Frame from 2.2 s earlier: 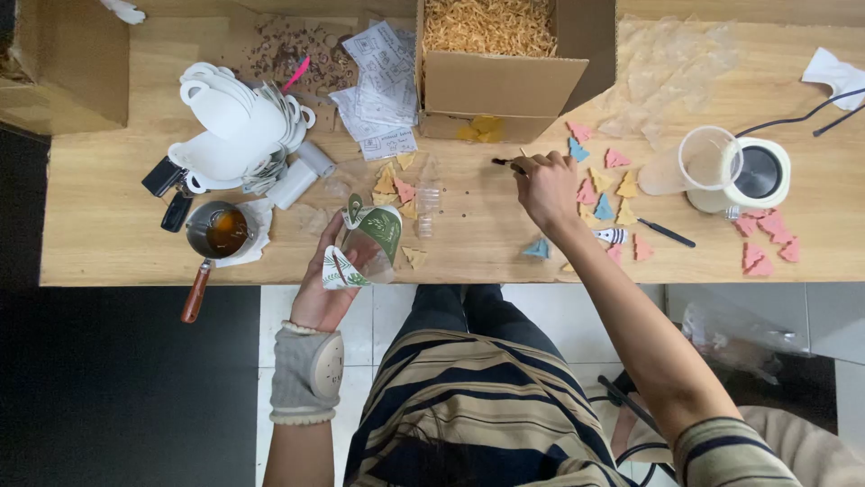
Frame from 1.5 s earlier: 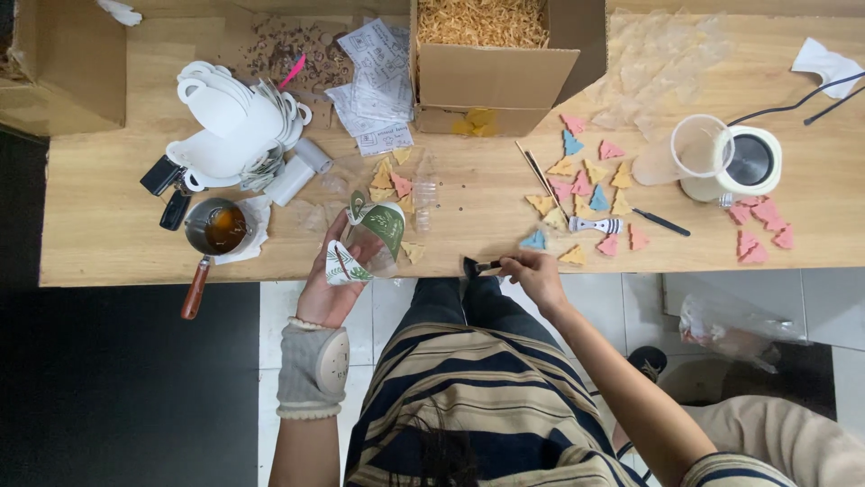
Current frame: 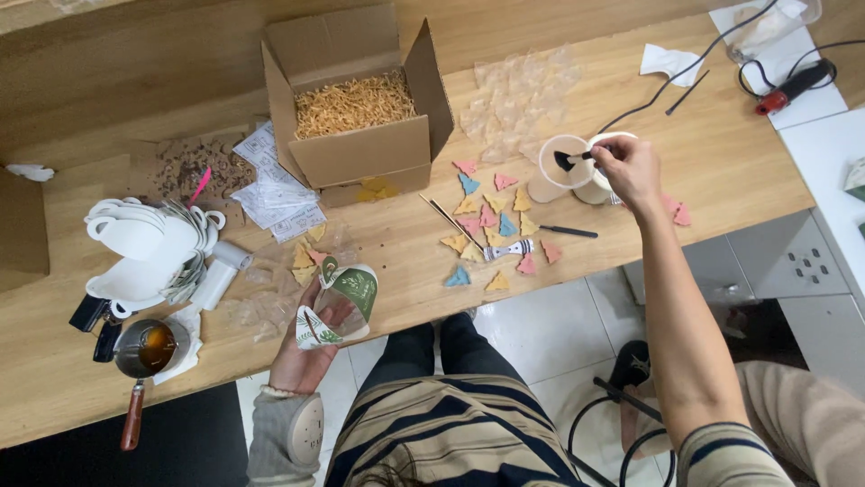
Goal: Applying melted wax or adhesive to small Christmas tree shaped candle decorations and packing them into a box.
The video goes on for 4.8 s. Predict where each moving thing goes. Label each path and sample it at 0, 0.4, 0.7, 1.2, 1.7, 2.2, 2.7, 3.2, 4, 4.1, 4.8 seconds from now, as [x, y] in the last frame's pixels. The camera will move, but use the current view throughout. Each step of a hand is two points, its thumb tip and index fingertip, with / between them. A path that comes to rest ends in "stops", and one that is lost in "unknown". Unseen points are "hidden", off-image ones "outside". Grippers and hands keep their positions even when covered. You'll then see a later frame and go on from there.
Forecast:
green and white paper gift box: [338, 303] [338, 304] [324, 311] [321, 310] [257, 349] [365, 289] [462, 286] [460, 285] [421, 283] [403, 275] [388, 280]
black makeup brush: [576, 158] [491, 202] [421, 246] stops
metal wax pot with wooden handle: [146, 349] [146, 349] [146, 349] [146, 349] [146, 349] [146, 349] [146, 349] [146, 349] [146, 349] [146, 349] [162, 334]
small pile of yellow and pink wax trees: [309, 256] [309, 256] [309, 256] [309, 256] [309, 256] [309, 256] [309, 256] [255, 272] [265, 261] stops
left hand: [324, 312]/[323, 276] [323, 313]/[323, 277] [312, 320]/[312, 283] [305, 320]/[307, 286] [239, 366]/[236, 336] [353, 299]/[336, 267] [387, 277]/[374, 248] [324, 261]/[299, 234] [328, 304]/[305, 274] [305, 314]/[285, 295] [167, 384]/[167, 385]
right hand: [595, 148]/[595, 148] [512, 216]/[518, 211] [425, 262]/[434, 254] [398, 203]/[397, 168] [324, 240]/[338, 213] [388, 254]/[373, 250] [486, 263]/[470, 263] [484, 262]/[467, 267] [442, 257]/[435, 268] [416, 251]/[405, 258] [396, 228]/[403, 228]

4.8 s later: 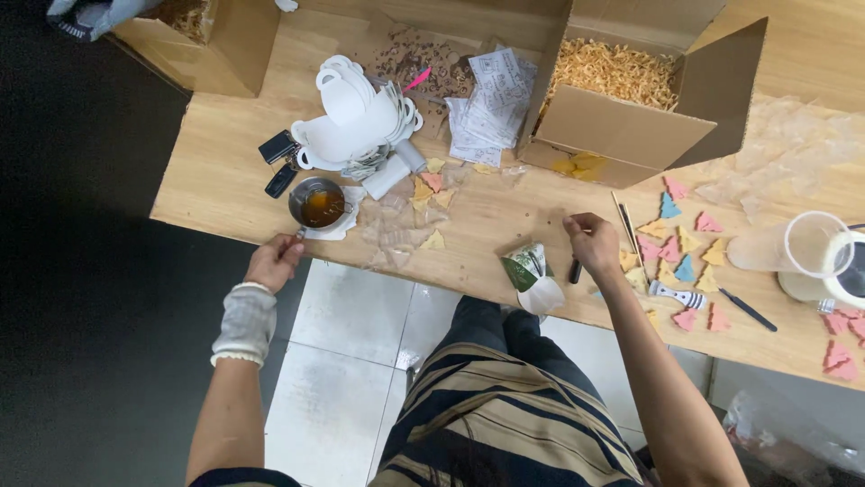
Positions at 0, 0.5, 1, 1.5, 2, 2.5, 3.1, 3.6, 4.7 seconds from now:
metal wax pot with wooden handle: [318, 204] [361, 179] [707, 218] outside outside outside outside stops
clear plastic cup: [802, 246] [802, 246] [802, 246] [802, 246] [802, 246] [802, 246] [817, 241] [818, 214] [806, 221]
black tweezers: [749, 310] [749, 310] [749, 310] [749, 310] [749, 310] [749, 310] [749, 310] [749, 310] [716, 298]
left hand: [302, 249]/[298, 248] [318, 224]/[313, 223] [633, 230]/[620, 220] [833, 266]/[816, 257] [858, 268]/[841, 260] [846, 279]/[820, 274] [812, 275]/[859, 217] [788, 247]/[862, 183] [458, 245]/[453, 231]
right hand: [565, 222]/[567, 224] [610, 243]/[604, 246] [738, 330]/[727, 322] [808, 369]/[797, 370] [718, 259]/[731, 252] [706, 282]/[710, 277] outside outside [726, 309]/[732, 296]

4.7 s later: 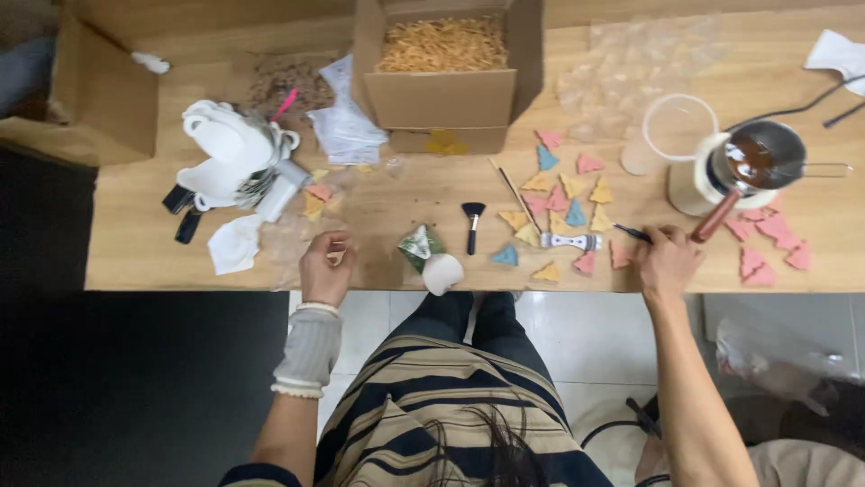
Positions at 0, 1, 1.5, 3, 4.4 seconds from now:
black tweezers: [635, 233] [607, 220] [699, 237] [781, 166] [842, 179]
clear tree-shaped plastic mold: hidden hidden [310, 234] [693, 154] [793, 153]
left hand: [353, 245]/[346, 233] [325, 255]/[323, 231] [332, 240]/[307, 221] [702, 179]/[693, 138] [785, 174]/[795, 108]
right hand: [644, 242]/[647, 227] [606, 235]/[614, 232] [708, 252]/[710, 248] [786, 159]/[792, 161] [848, 181]/outside

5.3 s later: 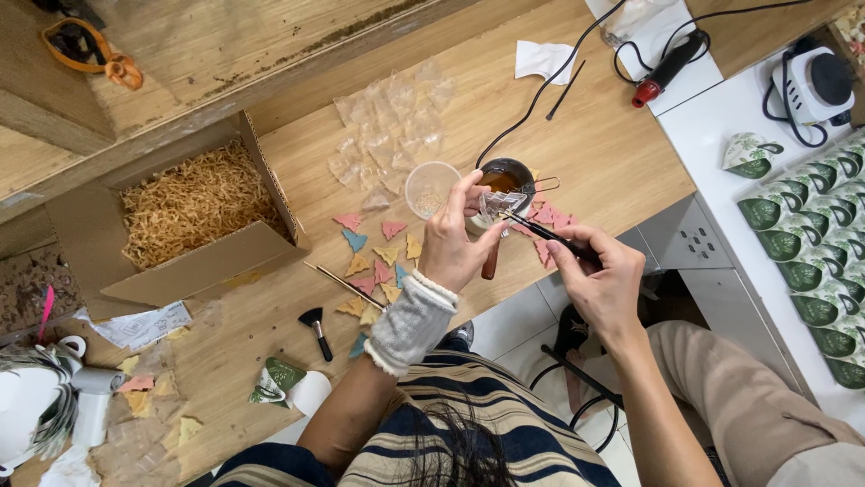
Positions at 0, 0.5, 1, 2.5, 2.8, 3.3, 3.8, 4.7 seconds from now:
black tweezers: [549, 235] [551, 235] [559, 222] [559, 224] [568, 230] [569, 271] [509, 277] [567, 219]
clear tree-shaped plastic mold: [497, 207] [498, 208] [498, 208] [481, 216] [444, 232] [433, 246] [441, 248] [441, 248]
left hand: [506, 225]/[477, 171] [505, 226]/[472, 172] [502, 230]/[472, 171] [477, 241]/[447, 182] [446, 256]/[421, 212] [433, 263]/[424, 241] [388, 285]/[378, 287] [361, 202]/[353, 192]
right hand: [553, 241]/[558, 229] [556, 239]/[562, 227] [568, 229]/[573, 217] [563, 231]/[564, 217] [576, 236]/[579, 225] [575, 277]/[575, 265] [517, 284]/[513, 271] [568, 218]/[571, 215]

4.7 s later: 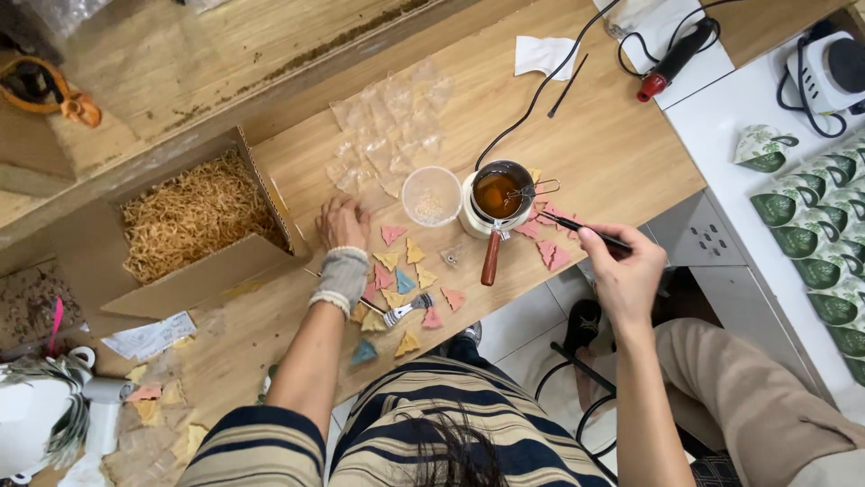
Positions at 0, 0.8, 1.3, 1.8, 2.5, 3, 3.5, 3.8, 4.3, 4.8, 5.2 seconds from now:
black tweezers: [584, 230] [528, 185] [531, 195] [566, 192] [575, 195] [596, 198] [603, 187] [580, 189] [574, 186] [607, 190] [631, 215]
clear tree-shaped plastic mold: hidden hidden [395, 213] [471, 189] [518, 175] [511, 175] [518, 185] [519, 185] [520, 189] [515, 188] [492, 221]
left hand: [367, 212]/[359, 202] [363, 227]/[359, 208] [386, 223]/[377, 207] [462, 204]/[458, 170] [513, 192]/[496, 156] [502, 192]/[485, 157] [505, 206]/[492, 169] [506, 208]/[507, 184] [509, 210]/[507, 190] [503, 213]/[496, 193] [486, 251]/[475, 235]
right hand: [585, 230]/[588, 226] [526, 184]/[530, 178] [529, 193]/[532, 190] [565, 188]/[574, 175] [574, 193]/[588, 173] [597, 195]/[614, 168] [602, 189]/[608, 180] [583, 187]/[589, 179] [572, 184]/[576, 178] [605, 188]/[609, 183] [638, 209]/[641, 204]

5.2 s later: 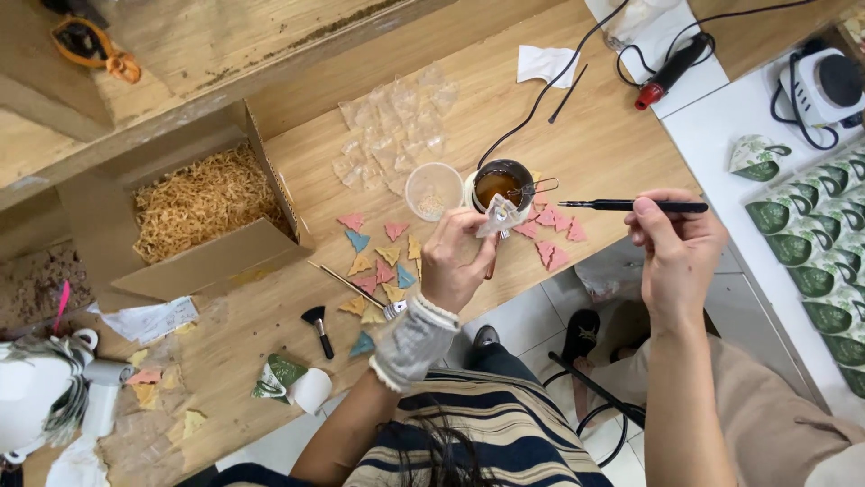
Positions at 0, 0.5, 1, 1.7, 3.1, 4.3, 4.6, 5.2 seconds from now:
black tweezers: [632, 206] [661, 241] [650, 283] [410, 303] [558, 177] [551, 181] [554, 181] [549, 174]
clear tree-shaped plastic mold: [499, 215] [468, 305] [480, 277] stops
clear tree-shaped plastic mold: hidden hidden hidden hidden [421, 222] [452, 219] [459, 212] [478, 195]
left hand: [491, 235]/[482, 218] [470, 331]/[462, 321] [482, 307]/[467, 291] [214, 383]/[186, 375] [429, 241]/[397, 216] [463, 235]/[439, 206] [468, 230]/[446, 201] [482, 216]/[466, 182]
right hand: [639, 200]/[642, 196] [678, 233]/[676, 230] [664, 280]/[663, 275] [423, 293]/[417, 290] [555, 170]/[556, 170] [546, 179]/[550, 178] [547, 180]/[550, 180] [539, 174]/[543, 173]

